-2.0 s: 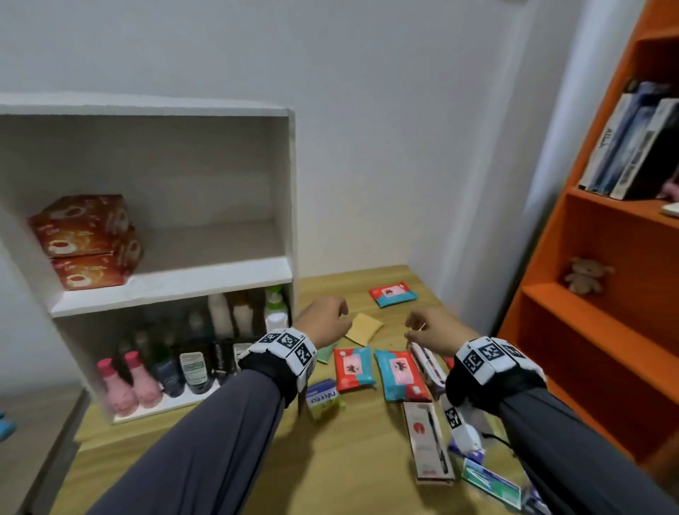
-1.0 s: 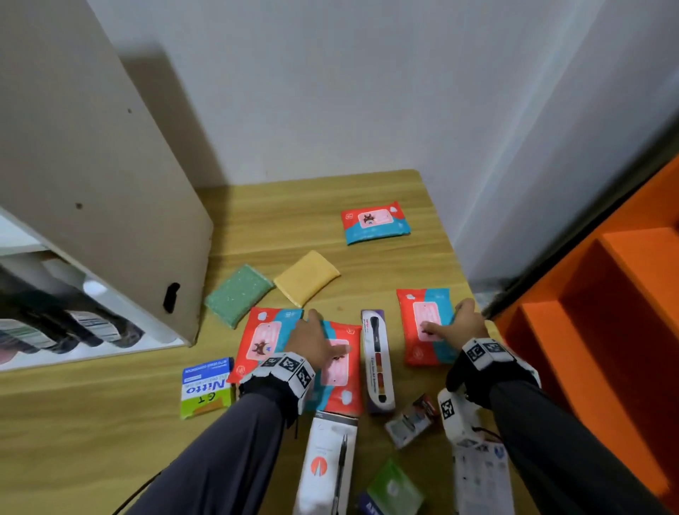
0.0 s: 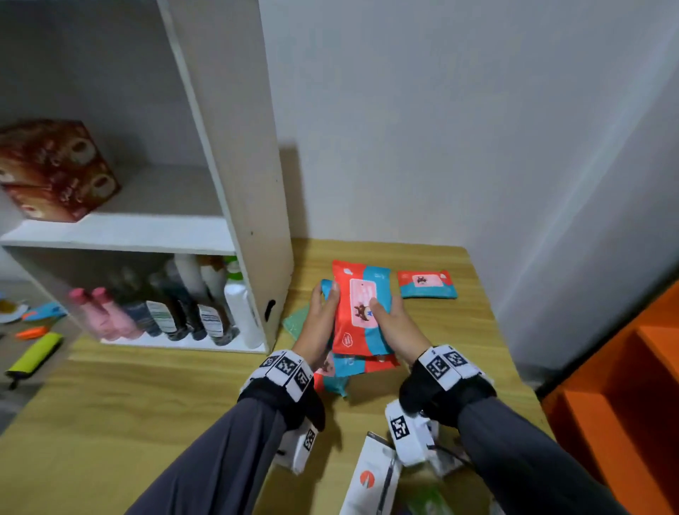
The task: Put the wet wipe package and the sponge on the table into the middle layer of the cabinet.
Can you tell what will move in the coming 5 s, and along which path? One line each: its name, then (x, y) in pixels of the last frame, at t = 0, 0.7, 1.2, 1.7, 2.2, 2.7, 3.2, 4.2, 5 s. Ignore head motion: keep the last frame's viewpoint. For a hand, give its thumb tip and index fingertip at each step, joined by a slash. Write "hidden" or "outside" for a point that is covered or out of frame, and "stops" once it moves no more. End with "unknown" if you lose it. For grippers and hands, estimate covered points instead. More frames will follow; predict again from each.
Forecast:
red and blue wet wipe pack: (359, 361) (272, 422) (362, 342) (375, 307) (375, 307) (373, 324) (315, 377) (269, 441) (236, 435)
red and blue wet wipe pack: (362, 308) (276, 371) (353, 304) (374, 305) (375, 306) (373, 321) (309, 369) (270, 438) (237, 432)
red and blue wet wipe pack: (331, 378) (331, 362) (390, 287) (371, 273) (373, 276) (371, 281) (292, 301) (241, 380) (201, 379)
red and blue wet wipe pack: (426, 285) (426, 285) (426, 285) (420, 285) (431, 307) (447, 290) (334, 315) (274, 390) (238, 386)
yellow sponge: (366, 319) (366, 319) (366, 319) (366, 319) (366, 319) hidden hidden (356, 326) (310, 321)
left hand: (342, 287)/(337, 283) (274, 359)/(259, 343) (353, 291)/(342, 283) (368, 268)/(358, 265) (369, 273)/(361, 267) (370, 276)/(354, 270) (318, 304)/(308, 294) (265, 383)/(255, 369) (229, 380)/(222, 368)
right hand: (371, 298)/(376, 296) (322, 366)/(351, 354) (392, 277)/(396, 270) (423, 274)/(428, 266) (423, 307)/(434, 287) (450, 265)/(452, 261) (340, 280)/(345, 284) (358, 338)/(355, 307) (298, 317)/(318, 306)

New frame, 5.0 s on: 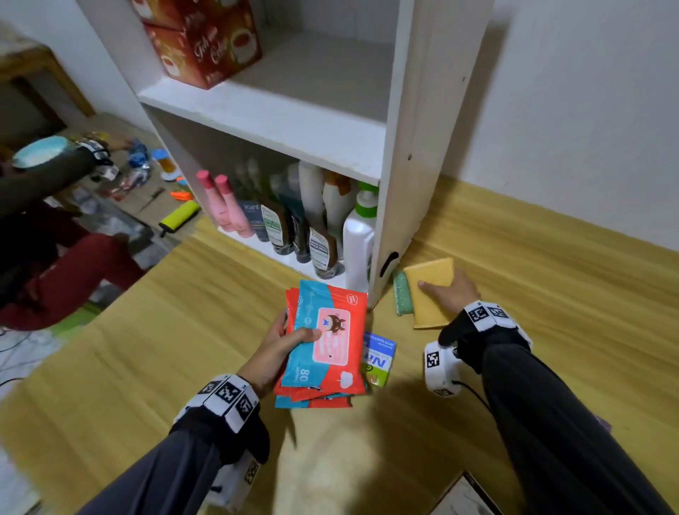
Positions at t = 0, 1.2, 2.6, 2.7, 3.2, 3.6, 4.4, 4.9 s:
red and blue wet wipe pack: (312, 401) (219, 316) (251, 145) (254, 146) (244, 141) (241, 138) (213, 125) (250, 129)
red and blue wet wipe pack: (314, 394) (203, 306) (239, 119) (242, 122) (229, 114) (226, 111) (201, 97) (235, 106)
red and blue wet wipe pack: (293, 319) (172, 229) (227, 92) (231, 96) (215, 87) (211, 82) (185, 64) (222, 79)
red and blue wet wipe pack: (328, 337) (199, 245) (231, 40) (236, 44) (217, 33) (213, 30) (177, 11) (202, 19)
yellow sponge: (431, 292) (343, 271) (325, 80) (330, 85) (335, 76) (348, 82) (316, 96) (309, 96)
green sponge: (404, 292) (276, 317) (273, 111) (277, 112) (280, 124) (296, 122) (267, 127) (259, 125)
left hand: (321, 339)/(317, 312) (181, 243)/(222, 221) (229, 33)/(245, 63) (226, 28)/(250, 62) (219, 25)/(227, 53) (217, 22)/(221, 49) (185, 16)/outside (221, 131)/(230, 44)
right hand: (417, 281)/(445, 274) (337, 273)/(378, 237) (306, 50)/(361, 73) (313, 55)/(363, 87) (331, 52)/(362, 53) (355, 61)/(386, 89) (300, 84)/(343, 89) (293, 86)/(337, 85)

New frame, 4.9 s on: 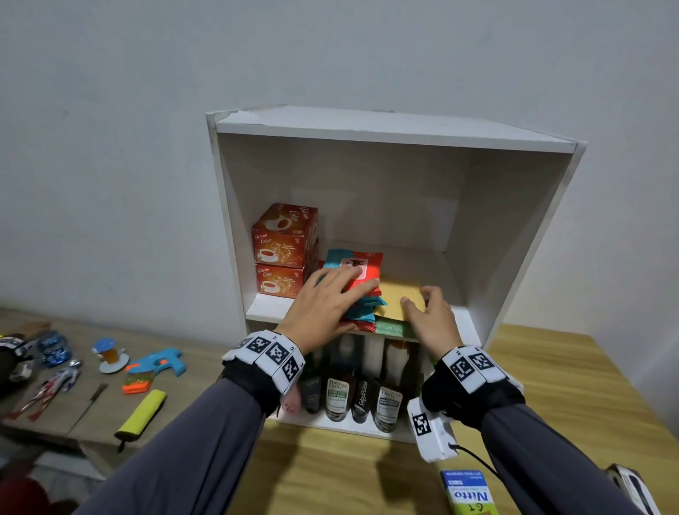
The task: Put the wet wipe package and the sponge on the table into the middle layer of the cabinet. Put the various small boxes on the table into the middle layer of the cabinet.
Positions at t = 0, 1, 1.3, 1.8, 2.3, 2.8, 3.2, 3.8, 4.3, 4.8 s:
red and blue wet wipe pack: (359, 325) (353, 294) (356, 296) (332, 295) stops
red and blue wet wipe pack: (362, 314) (356, 283) (357, 285) (332, 282) stops
red and blue wet wipe pack: (368, 303) (358, 273) (359, 274) (338, 272) stops
red and blue wet wipe pack: (353, 271) (343, 249) stops
yellow sponge: (400, 297) (386, 273) stops
green sponge: (395, 327) (379, 300) (380, 298) (389, 298) stops
purple light bulb box: hidden hidden hidden hidden outside outside outside outside outside (572, 486)
left hand: (354, 334)/(373, 282) (352, 292)/(358, 257) (353, 290)/(360, 254) (407, 316)/(408, 296) (644, 491)/(638, 454) outside outside outside outside outside/(548, 444)
right hand: (403, 297)/(419, 289) (392, 285)/(407, 277) (392, 291)/(409, 276) (472, 347)/(479, 331) outside outside outside outside outside outside

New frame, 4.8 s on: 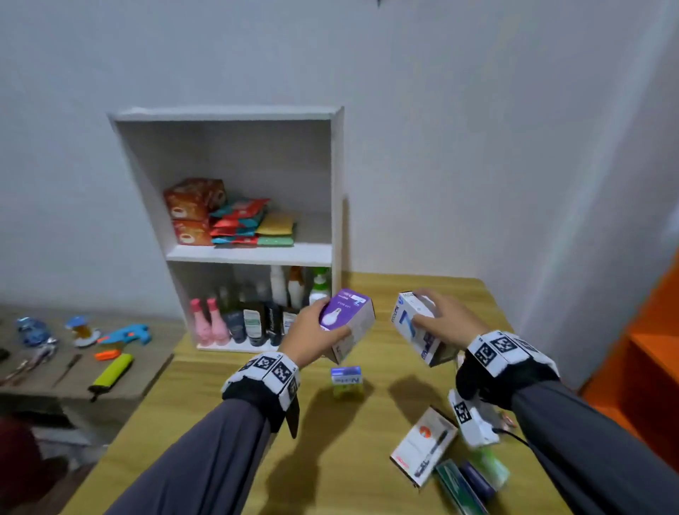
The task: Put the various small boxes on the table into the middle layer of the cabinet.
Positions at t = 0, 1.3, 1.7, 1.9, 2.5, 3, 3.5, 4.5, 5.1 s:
purple light bulb box: (347, 321) (303, 257) (308, 253) (311, 247) (313, 235) (312, 232) (308, 228) stops
white and purple light bulb box: (420, 327) (293, 228) (298, 221) (303, 217) (305, 203) (305, 202) (311, 206) stops
flat white pen box: (423, 446) (423, 446) (423, 446) (423, 446) (423, 446) (423, 446) (423, 446) (430, 438) (383, 369)
long purple and white box: (464, 378) (464, 378) (464, 378) (464, 378) (464, 378) (464, 378) (464, 378) (463, 383) (429, 326)
left hand: (351, 328)/(337, 300) (302, 268)/(294, 256) (299, 258)/(295, 248) (299, 250)/(298, 244) (301, 244)/(304, 237) (303, 243)/(307, 235) (307, 250)/(310, 250) (449, 454)/(420, 419) (396, 382)/(374, 369)
right hand: (414, 318)/(413, 292) (282, 222)/(296, 212) (285, 223)/(301, 215) (298, 222)/(305, 214) (299, 203)/(300, 196) (303, 201)/(304, 195) (312, 220)/(313, 217) (455, 391)/(469, 374) (432, 326)/(438, 318)

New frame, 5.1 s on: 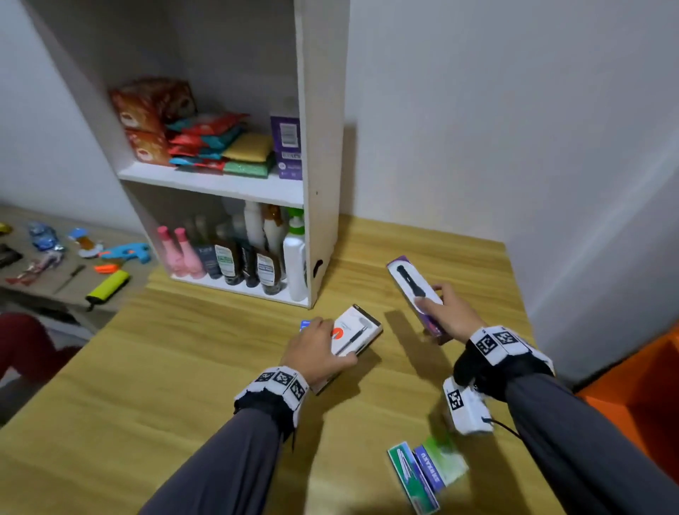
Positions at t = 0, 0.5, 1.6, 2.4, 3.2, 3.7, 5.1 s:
flat white pen box: (348, 338) (230, 180) (228, 186) (239, 184) (261, 187) stops
long purple and white box: (417, 296) (298, 168) (240, 168) (251, 166) (265, 164) stops
blue and green Nitto box: (306, 325) (306, 325) (306, 325) (306, 325) (306, 325) (324, 338) (189, 182)
small green box with blue stripe: (440, 463) (440, 463) (440, 463) (440, 463) (440, 463) (436, 452) (210, 184)
left hand: (356, 356)/(337, 336) (242, 210)/(236, 179) (231, 193)/(224, 157) (242, 183)/(236, 161) (325, 274)/(328, 270) (320, 360)/(323, 320) (176, 204)/(175, 162)
right hand: (414, 299)/(426, 290) (312, 202)/(321, 183) (251, 183)/(264, 161) (266, 168)/(271, 157) (402, 330)/(413, 319) (419, 459)/(451, 434) (207, 169)/(202, 167)

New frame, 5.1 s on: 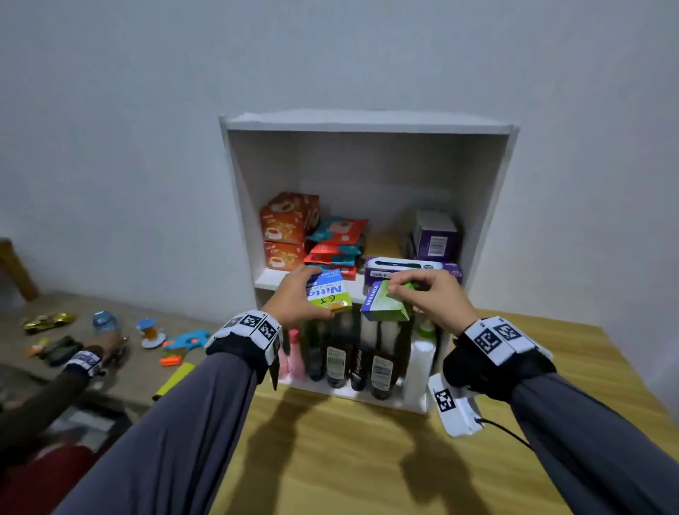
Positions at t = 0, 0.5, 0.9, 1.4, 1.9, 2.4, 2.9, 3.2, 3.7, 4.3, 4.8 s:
small green box with blue stripe: (386, 302) (350, 279) (339, 280) (335, 278) (335, 276) stops
tiny white and red box: outside outside outside outside outside outside outside outside outside outside (636, 474)
left hand: (332, 317)/(322, 272) (332, 305)/(326, 267) (327, 301)/(318, 273) (327, 298)/(318, 274) (331, 294)/(320, 272) (335, 287)/(325, 268) (334, 276)/(318, 253) (407, 291)/(402, 281) (579, 472)/(562, 449) outside outside/(547, 505)
right hand: (389, 289)/(388, 288) (353, 278)/(357, 270) (336, 285)/(344, 266) (330, 281)/(341, 265) (329, 280)/(337, 271) (333, 274)/(339, 269) (354, 269)/(351, 261) (468, 298)/(463, 295) outside/(672, 467) outside (657, 502)/(647, 474)

